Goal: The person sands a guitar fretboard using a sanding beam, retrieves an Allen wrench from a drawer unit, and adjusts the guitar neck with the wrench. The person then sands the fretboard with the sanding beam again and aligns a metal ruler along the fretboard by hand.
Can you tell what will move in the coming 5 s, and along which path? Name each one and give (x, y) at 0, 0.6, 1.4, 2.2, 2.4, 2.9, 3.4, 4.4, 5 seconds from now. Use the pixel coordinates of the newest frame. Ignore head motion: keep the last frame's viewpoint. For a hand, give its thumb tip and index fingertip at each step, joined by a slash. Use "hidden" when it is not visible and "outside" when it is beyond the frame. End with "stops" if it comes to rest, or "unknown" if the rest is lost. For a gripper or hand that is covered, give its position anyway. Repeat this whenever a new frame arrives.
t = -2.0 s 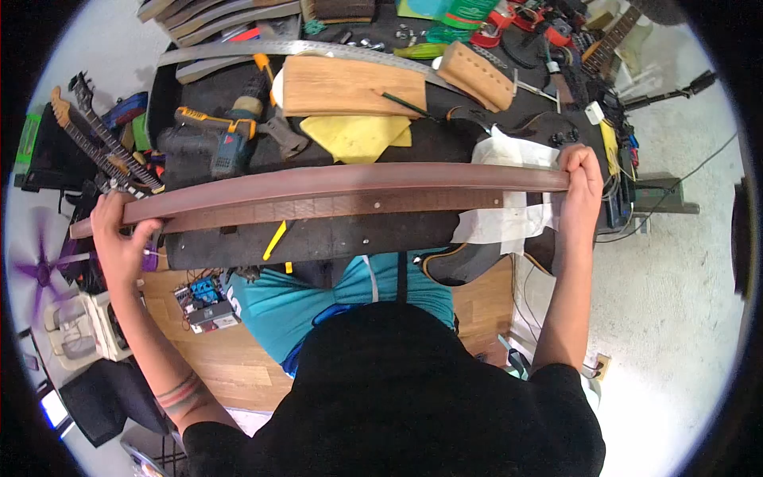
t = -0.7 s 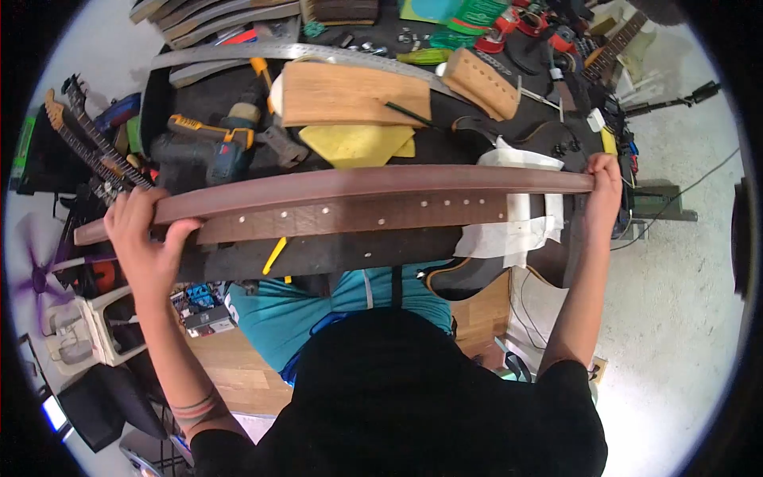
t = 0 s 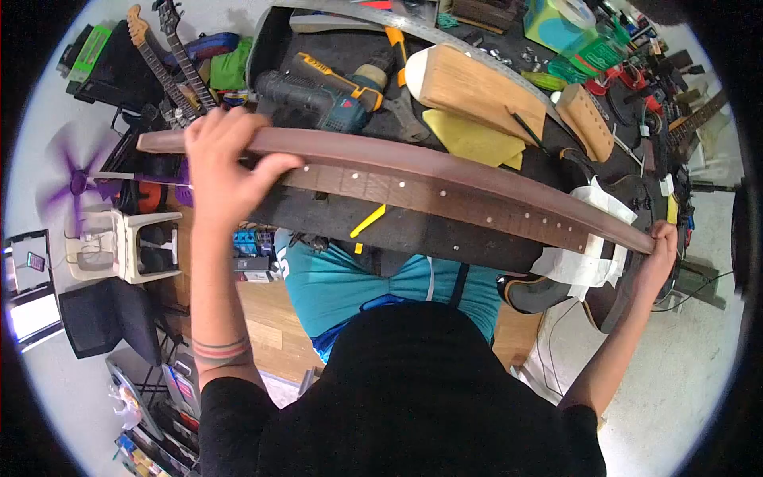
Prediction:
long reddish-brown sanding beam: (411, 160) (442, 196) (474, 220) (476, 212) (459, 216) (479, 215) (487, 211) (419, 194) (413, 165)
left hand: (302, 163)/(258, 127) (241, 172)/(206, 143) (239, 190)/(203, 161) (324, 199)/(272, 154) (262, 191)/(217, 158) (311, 195)/(258, 155) (323, 197)/(272, 155) (321, 193)/(268, 153) (297, 167)/(249, 132)
right hand: (656, 233)/(656, 236) (637, 241)/(639, 246) (634, 254)/(634, 262) (644, 250)/(644, 252) (619, 248)/(618, 254) (637, 250)/(639, 254) (643, 247)/(644, 248) (639, 238)/(641, 242) (633, 225)/(635, 229)

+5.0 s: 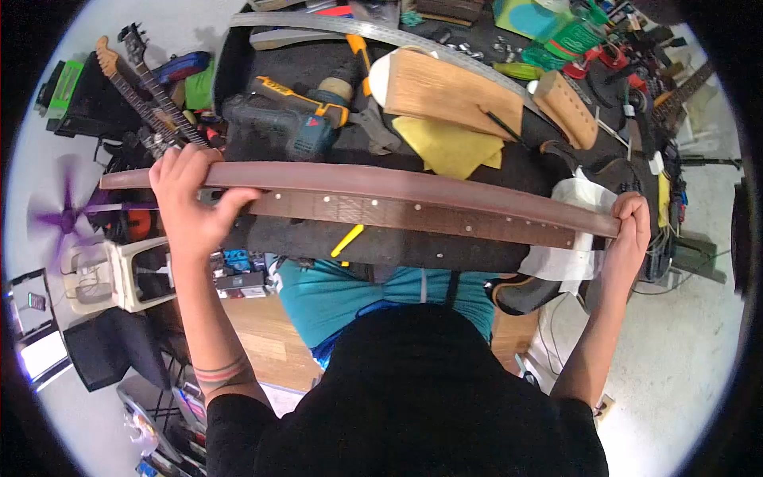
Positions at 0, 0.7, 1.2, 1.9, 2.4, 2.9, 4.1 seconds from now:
long reddish-brown sanding beam: (381, 182) (394, 177) (376, 185) (277, 129) (109, 256) (189, 306) (234, 305)
left hand: (267, 196)/(217, 166) (249, 188)/(208, 162) (289, 209)/(235, 175) (137, 280)/(118, 274) (214, 351)/(217, 333) (245, 357)/(234, 338) (261, 311)/(231, 299)

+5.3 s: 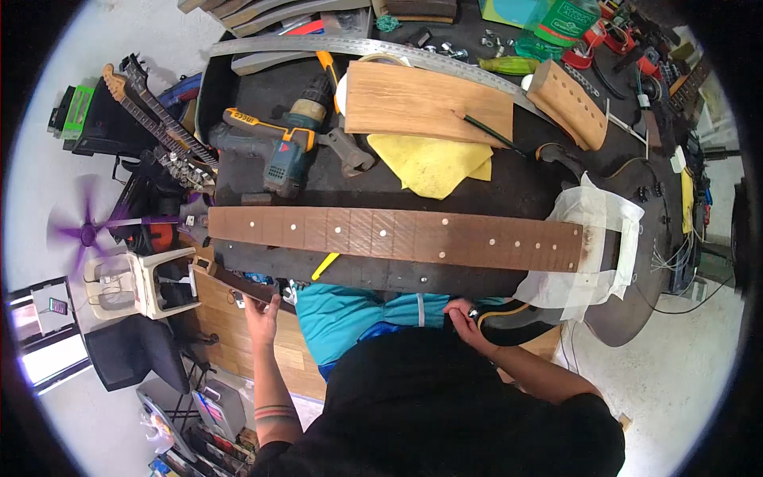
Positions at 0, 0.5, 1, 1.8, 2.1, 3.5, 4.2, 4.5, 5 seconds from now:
long reddish-brown sanding beam: (242, 284) (253, 289) stops
left hand: (278, 296)/(260, 284) (284, 301)/(267, 287) (283, 297)/(259, 280) (278, 299)/(239, 283) (250, 308)/(212, 300) (370, 274)/(361, 260) (363, 278)/(356, 267) (362, 280)/(353, 270) (356, 285)/(351, 271)
right hand: (450, 313)/(445, 312) (461, 305)/(454, 305) (463, 304)/(460, 305) (445, 311)/(441, 307) (450, 321)/(448, 312) (467, 310)/(460, 308) (462, 310)/(457, 307) (460, 307)/(458, 306) (457, 303)/(456, 300)

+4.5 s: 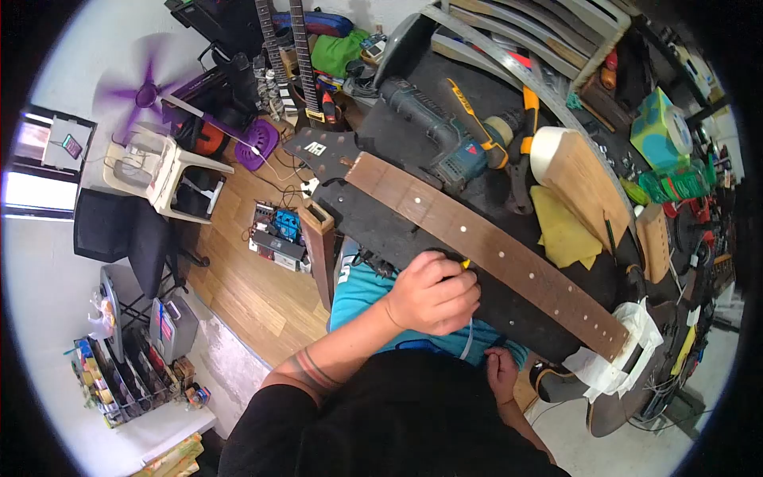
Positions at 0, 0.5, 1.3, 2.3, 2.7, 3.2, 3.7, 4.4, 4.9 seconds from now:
left hand: (469, 301)/(478, 291) (465, 303)/(471, 291) (465, 303)/(471, 290) (465, 305)/(471, 293) (465, 303)/(471, 293) (470, 300)/(477, 291) (468, 305)/(476, 298) (463, 315)/(470, 309) (578, 264)/(623, 260)

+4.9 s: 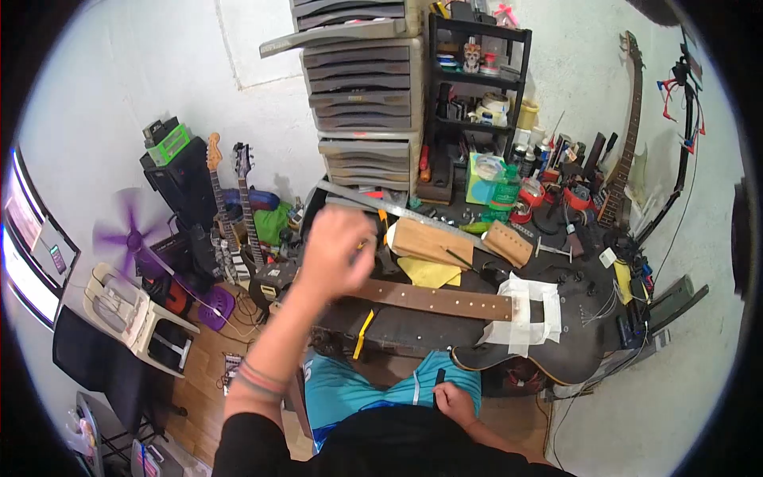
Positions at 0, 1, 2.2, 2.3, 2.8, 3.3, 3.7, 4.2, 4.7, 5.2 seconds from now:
Allen wrench: hidden hidden hidden hidden hidden hidden hidden (363, 76) (361, 214) (363, 363)
left hand: (367, 245)/(370, 230) (358, 89)/(361, 94) (359, 99)/(359, 104) (362, 100)/(362, 100) (352, 97)/(353, 96) (350, 88)/(349, 86) (350, 85)/(347, 82) (344, 66)/(344, 72) (415, 386)/(426, 369) (369, 365)/(359, 348)
right hand: (436, 391)/(435, 390) (440, 384)/(438, 384) (439, 383)/(437, 383) (439, 382)/(437, 383) (437, 382)/(436, 382) (437, 384)/(437, 382) (437, 382)/(437, 382) (437, 381)/(436, 381) (412, 384)/(396, 384) (387, 364)/(380, 376)

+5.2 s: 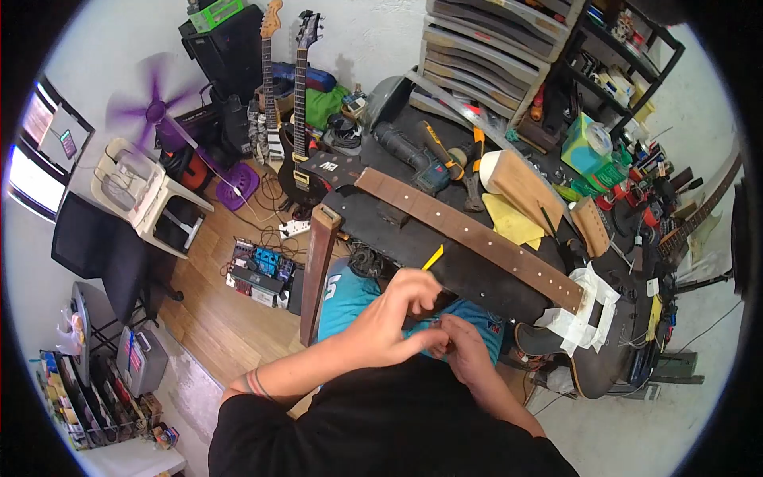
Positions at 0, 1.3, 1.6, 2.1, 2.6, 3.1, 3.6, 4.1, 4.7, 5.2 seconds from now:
Allen wrench: (427, 320) (351, 158) (354, 155) (353, 154) (357, 153) (358, 148) (357, 148) (352, 150) (349, 150) hidden
left hand: (445, 335)/(440, 311) (359, 150)/(359, 146) (362, 149)/(368, 133) (360, 147)/(365, 128) (362, 151)/(367, 130) (351, 162)/(370, 132) (351, 164)/(363, 145) (352, 159)/(355, 147) (351, 142)/(351, 136) outside
right hand: (446, 322)/(432, 334) (445, 282)/(442, 299) (438, 287)/(437, 301) (436, 286)/(436, 300) (437, 286)/(436, 301) (501, 259)/(470, 266) (508, 252)/(476, 275) (509, 252)/(476, 274) (508, 260)/(470, 279) (461, 352)/(451, 342)

